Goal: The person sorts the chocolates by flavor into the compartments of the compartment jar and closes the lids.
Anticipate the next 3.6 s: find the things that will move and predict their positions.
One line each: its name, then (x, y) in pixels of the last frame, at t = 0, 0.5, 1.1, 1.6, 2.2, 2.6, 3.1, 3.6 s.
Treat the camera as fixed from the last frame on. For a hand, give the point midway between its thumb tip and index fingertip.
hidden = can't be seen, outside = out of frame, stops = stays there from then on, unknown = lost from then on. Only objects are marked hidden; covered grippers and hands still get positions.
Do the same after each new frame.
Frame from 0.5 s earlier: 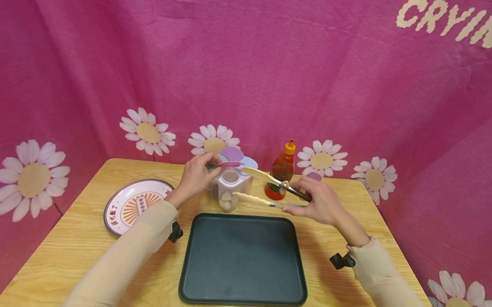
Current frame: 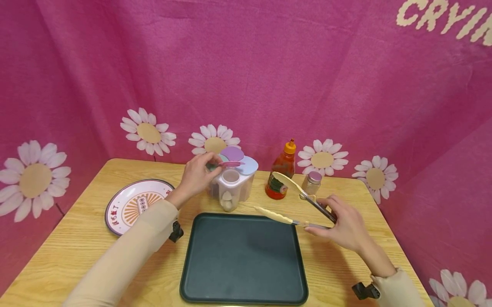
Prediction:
metal tongs with yellow tips: (298, 209) (323, 224) (337, 234) (335, 238) (337, 229) stops
right hand: (311, 214) (332, 229) (342, 238) (342, 243) (325, 228) (286, 205) (257, 176) (240, 168)

